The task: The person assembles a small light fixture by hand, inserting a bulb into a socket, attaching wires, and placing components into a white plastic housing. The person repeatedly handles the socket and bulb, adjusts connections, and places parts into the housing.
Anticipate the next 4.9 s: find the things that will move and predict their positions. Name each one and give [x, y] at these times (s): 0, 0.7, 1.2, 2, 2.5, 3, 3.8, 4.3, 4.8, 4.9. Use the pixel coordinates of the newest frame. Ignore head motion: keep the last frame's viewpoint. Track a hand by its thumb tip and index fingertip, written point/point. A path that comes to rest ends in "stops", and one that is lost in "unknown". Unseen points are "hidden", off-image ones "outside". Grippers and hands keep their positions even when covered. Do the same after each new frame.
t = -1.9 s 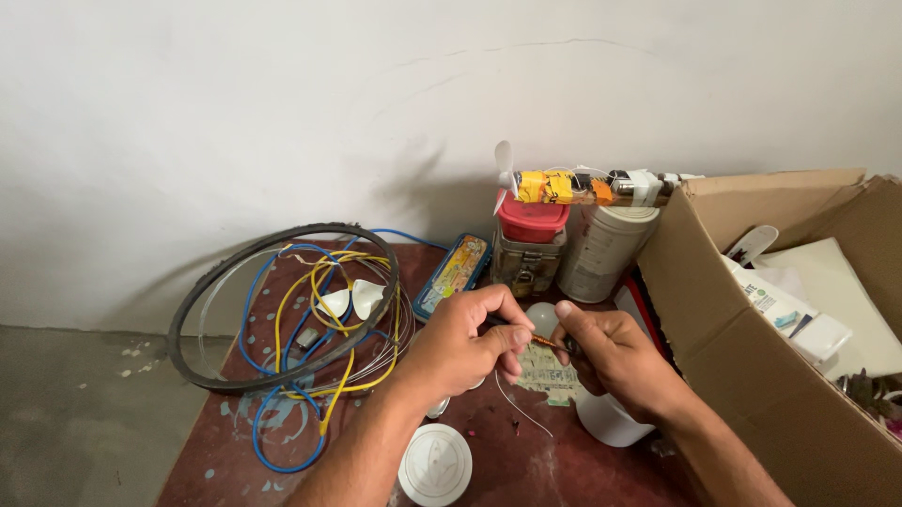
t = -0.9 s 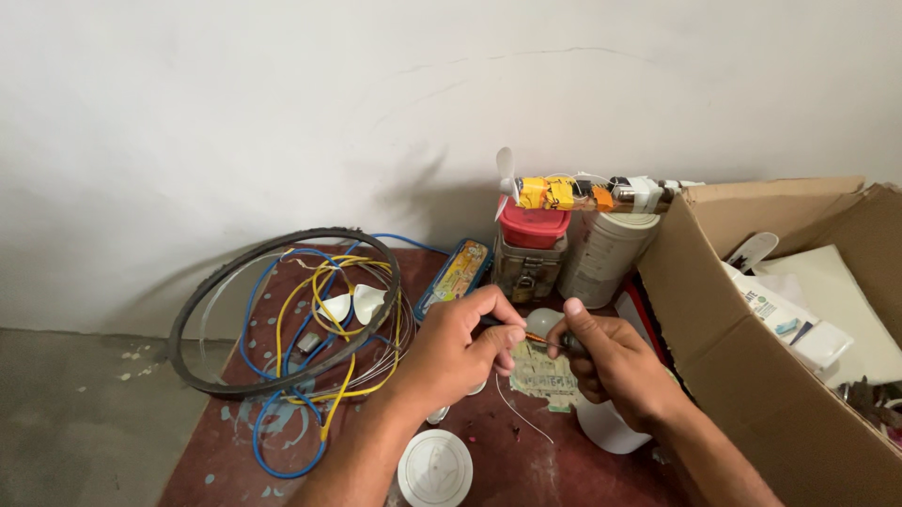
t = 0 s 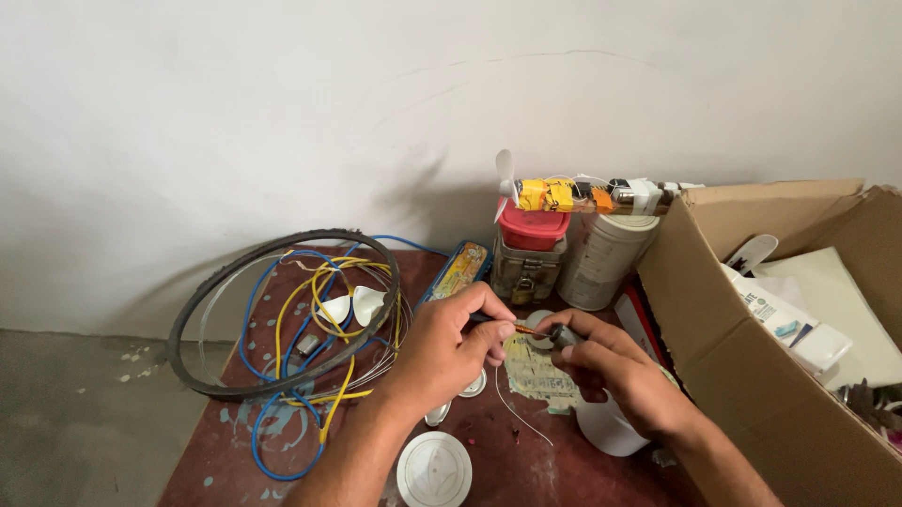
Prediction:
small black-handled screwdriver: [513, 327] [521, 335] [521, 341] [518, 341] [515, 334] [509, 320] [536, 346] [528, 345] [520, 343] [520, 343]
small silver DC motor: [567, 337] [557, 343] [572, 355] [575, 356] [576, 342] [563, 334] [569, 348] [568, 349] stops
left hand: [509, 325]/[505, 327] [518, 330]/[512, 332] [542, 341]/[534, 338] [539, 343]/[538, 347] [526, 330]/[523, 339] [516, 317]/[508, 315] [544, 339]/[526, 340] [542, 337]/[529, 342] [542, 343]/[532, 342] [540, 345]/[530, 341]
right hand: [568, 353]/[541, 333] [570, 353]/[536, 339] [540, 353]/[557, 364] [541, 356]/[558, 372] [543, 355]/[551, 349] [545, 352]/[542, 346] [539, 349]/[560, 367] [540, 345]/[555, 356] [539, 358]/[554, 374] [538, 360]/[558, 379]

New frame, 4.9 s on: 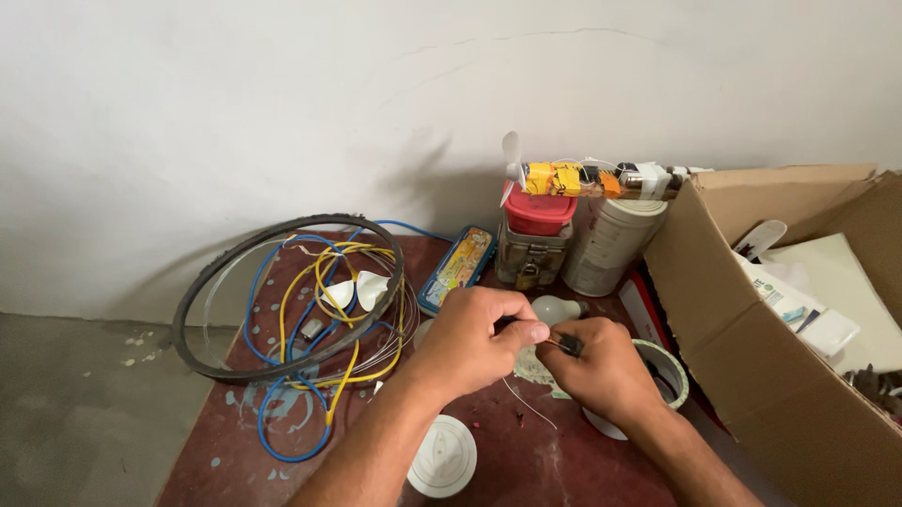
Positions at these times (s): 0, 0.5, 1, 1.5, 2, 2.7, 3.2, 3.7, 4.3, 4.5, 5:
small black-handled screwdriver: [524, 330] [525, 331] [509, 311] [515, 353] [510, 363] [500, 381] stops
small silver DC motor: [571, 342] [569, 344] [587, 336] [579, 330] [555, 337] [551, 325] [565, 319] [572, 315] [575, 319] [574, 315] [574, 312]
black motor end cap: hidden hidden hidden hidden hidden [537, 325] [521, 311] [522, 310] [519, 311] [517, 311] [529, 390]
left hand: [545, 331]/[535, 328] [540, 335]/[533, 332] [518, 309]/[514, 314] [513, 366]/[516, 343] [541, 340]/[535, 322] [534, 323]/[534, 315] [510, 311]/[520, 303] [509, 313]/[522, 299] [507, 313]/[521, 301] [505, 315]/[519, 301] [522, 389]/[526, 379]
right hand: [543, 347]/[563, 366] [542, 348]/[559, 363] [563, 353]/[583, 361] [566, 342]/[563, 325] [553, 352]/[549, 321] [554, 338]/[549, 314] [569, 330]/[552, 310] [580, 329]/[562, 305] [581, 333]/[564, 308] [582, 329]/[562, 305] [583, 314]/[567, 305]

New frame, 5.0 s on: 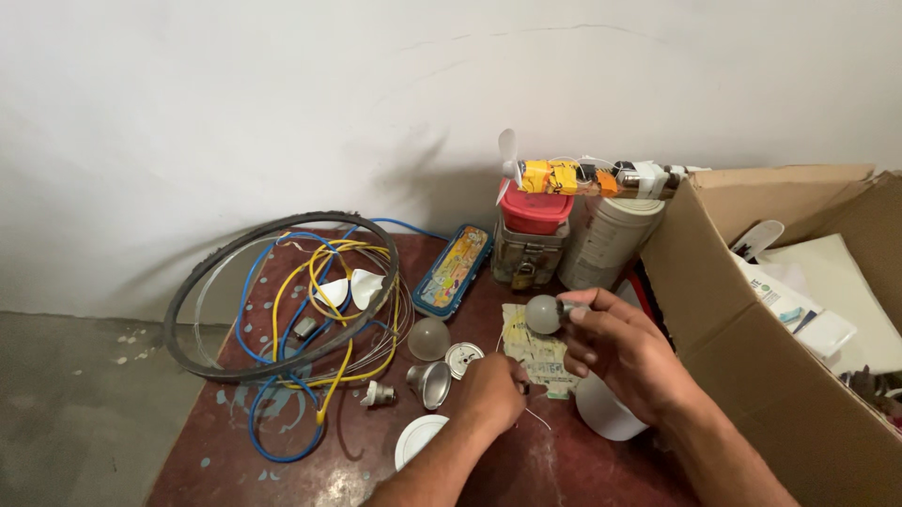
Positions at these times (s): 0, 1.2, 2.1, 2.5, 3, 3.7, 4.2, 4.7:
small silver DC motor: [571, 311] [560, 322] [559, 324] [558, 325] [531, 314] stops
left hand: [517, 388]/[521, 377] [538, 326]/[547, 304] [539, 328]/[544, 307] [539, 329]/[546, 305] [526, 327]/[527, 299] stops
right hand: [579, 313]/[563, 304] [551, 337]/[552, 315] [550, 336]/[548, 322] [549, 338]/[548, 324] [562, 327]/[552, 310] [559, 325]/[555, 317] stops

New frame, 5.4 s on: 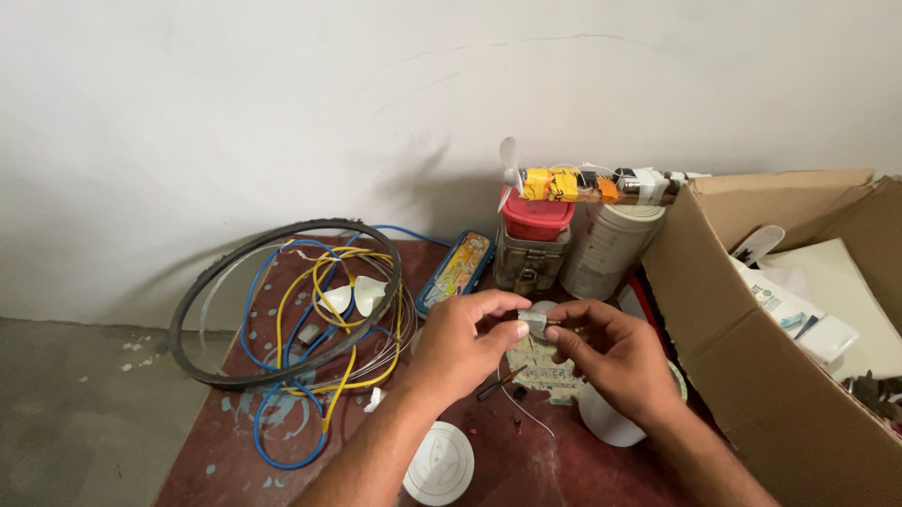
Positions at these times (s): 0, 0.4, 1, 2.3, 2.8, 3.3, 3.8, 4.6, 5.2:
small silver DC motor: [533, 321] [534, 323] [548, 319] [546, 324] [557, 327] [559, 333] [553, 326] [547, 323] [563, 313]
black motor end cap: [519, 393] [519, 393] [519, 393] [519, 393] [519, 393] [519, 393] [519, 393] [519, 393] [523, 360]
left hand: [525, 328]/[526, 304] [524, 328]/[526, 307] [544, 338]/[546, 301] [557, 341]/[552, 306] [562, 345]/[558, 311] [561, 350]/[561, 312] [559, 343]/[557, 308] [537, 329]/[538, 313] [511, 395]/[521, 390]
right hand: [554, 336]/[550, 320] [557, 335]/[553, 323] [566, 329]/[560, 316] [564, 335]/[554, 323] [567, 333]/[557, 321] [569, 330]/[558, 317] [564, 329]/[554, 319] [569, 333]/[562, 335] [581, 322]/[576, 330]

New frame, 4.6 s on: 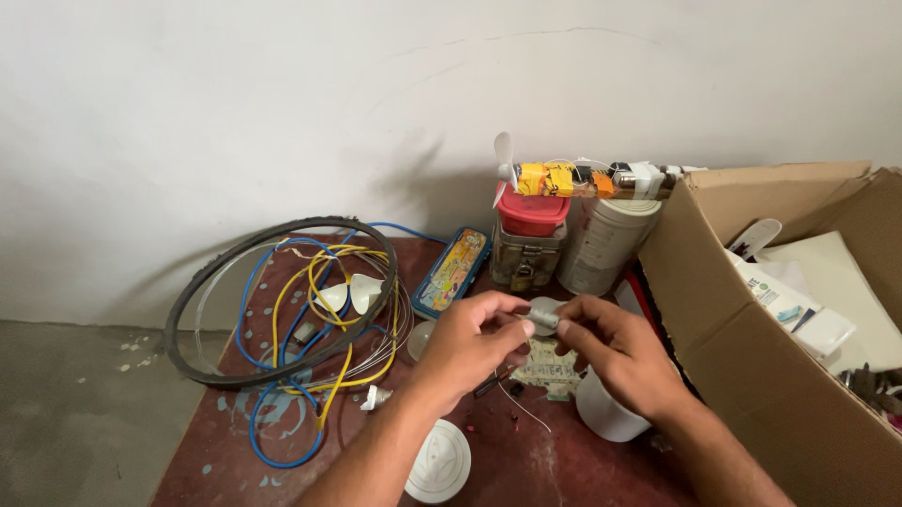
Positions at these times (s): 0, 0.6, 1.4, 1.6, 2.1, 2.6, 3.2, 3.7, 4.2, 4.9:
small silver DC motor: [543, 320] [559, 310] [545, 322] [545, 318] [544, 314] [548, 313] [548, 313] [544, 316] [543, 315] [536, 316]
black motor end cap: [516, 389] [520, 357] [525, 312] [523, 311] [512, 302] [518, 307] stops
left hand: [532, 326]/[533, 311] [507, 392]/[517, 387] [513, 308]/[524, 294] [510, 309]/[523, 294] [514, 324]/[520, 289] [514, 320]/[523, 291] [517, 328]/[520, 294] stops

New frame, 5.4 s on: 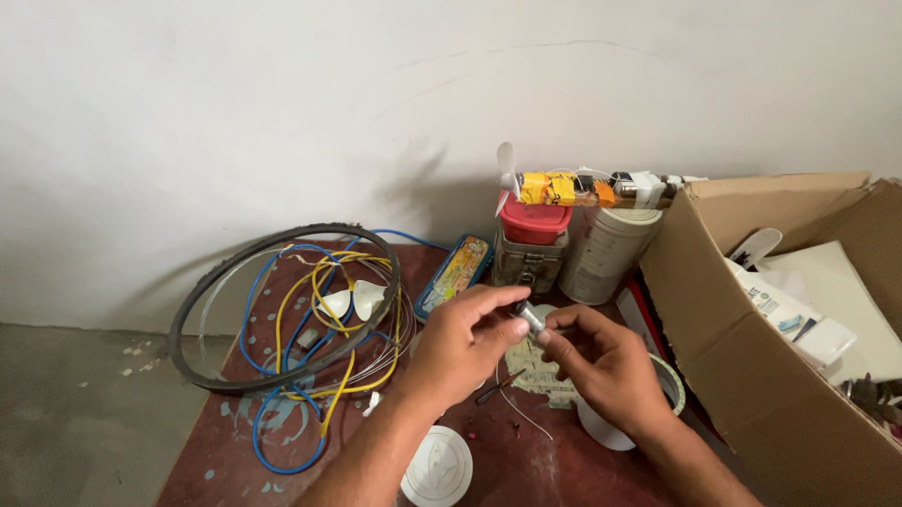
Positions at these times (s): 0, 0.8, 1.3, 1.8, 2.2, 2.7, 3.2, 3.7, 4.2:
black motor end cap: [521, 307] [536, 304] [541, 312] [545, 308] [547, 313] [546, 331] stops
left hand: [522, 328]/[528, 294] [529, 335]/[539, 293] [525, 344]/[542, 301] [532, 343]/[550, 276] [535, 332]/[540, 303] [534, 338]/[530, 291] [529, 333]/[526, 279] stops
right hand: [546, 342]/[546, 331] [557, 337]/[538, 347] [553, 337]/[552, 318] [551, 344]/[548, 306] [552, 344]/[559, 316] [550, 342]/[567, 296] [547, 344]/[546, 295] stops

